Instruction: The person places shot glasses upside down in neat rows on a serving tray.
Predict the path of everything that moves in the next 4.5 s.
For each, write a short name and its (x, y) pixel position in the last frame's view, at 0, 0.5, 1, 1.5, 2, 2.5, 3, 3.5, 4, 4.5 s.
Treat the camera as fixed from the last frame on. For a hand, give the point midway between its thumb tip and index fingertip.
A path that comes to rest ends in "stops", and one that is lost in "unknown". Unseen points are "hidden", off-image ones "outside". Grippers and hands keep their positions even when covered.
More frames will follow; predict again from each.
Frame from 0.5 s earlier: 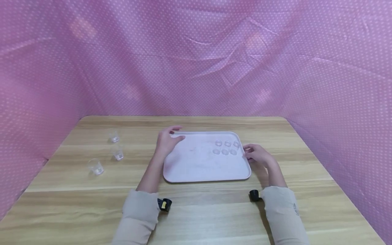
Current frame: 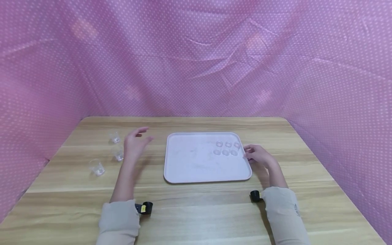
clear shot glass: (118, 154) (118, 154) (118, 154) (119, 152) (128, 151) (129, 152) (132, 153) (145, 148) (159, 145) (174, 140)
left hand: (148, 132) (123, 139) (118, 144) (120, 152) (131, 153) (129, 156) (132, 155) (144, 150) (158, 148) (173, 144)

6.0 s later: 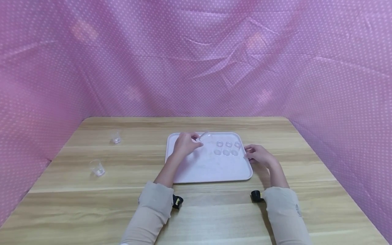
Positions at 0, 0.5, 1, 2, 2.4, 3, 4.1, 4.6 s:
clear shot glass: (201, 138) (200, 140) (206, 145) (211, 147) stops
left hand: (198, 141) (198, 137) (207, 140) (211, 142) (208, 141) (177, 132) (96, 145) (92, 158)

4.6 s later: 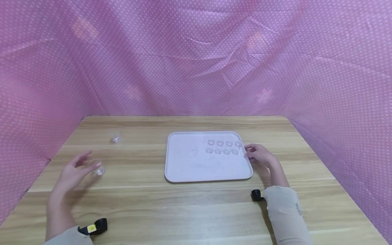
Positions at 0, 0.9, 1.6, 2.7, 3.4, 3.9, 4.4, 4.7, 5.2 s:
clear shot glass: (99, 168) (98, 168) (99, 168) (116, 159) (137, 148) (153, 143) (173, 138) (183, 137) (195, 135)
left hand: (92, 157) (99, 169) (99, 169) (116, 160) (137, 149) (153, 147) (171, 142) (181, 142) (192, 141)

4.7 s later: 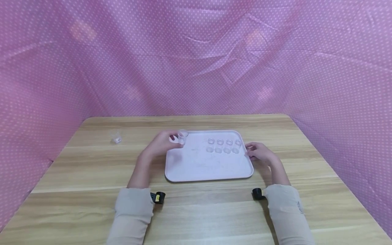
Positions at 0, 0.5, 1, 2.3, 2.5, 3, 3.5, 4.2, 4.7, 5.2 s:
clear shot glass: (183, 137) (195, 135) (194, 137) (200, 145) stops
left hand: (181, 142) (192, 141) (189, 140) (201, 140) (201, 141) (200, 139) (176, 130) (120, 123) (111, 133) (114, 139)

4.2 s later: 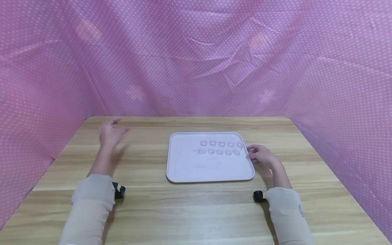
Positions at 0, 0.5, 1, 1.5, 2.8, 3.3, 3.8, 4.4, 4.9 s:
clear shot glass: (119, 136) (119, 136) (119, 137) (119, 136) (129, 136) (139, 132) (154, 130) (171, 133) (181, 135)
left hand: (123, 123) (114, 133) (117, 138) (118, 139) (129, 138) (139, 136) (152, 134) (169, 138) (177, 141)

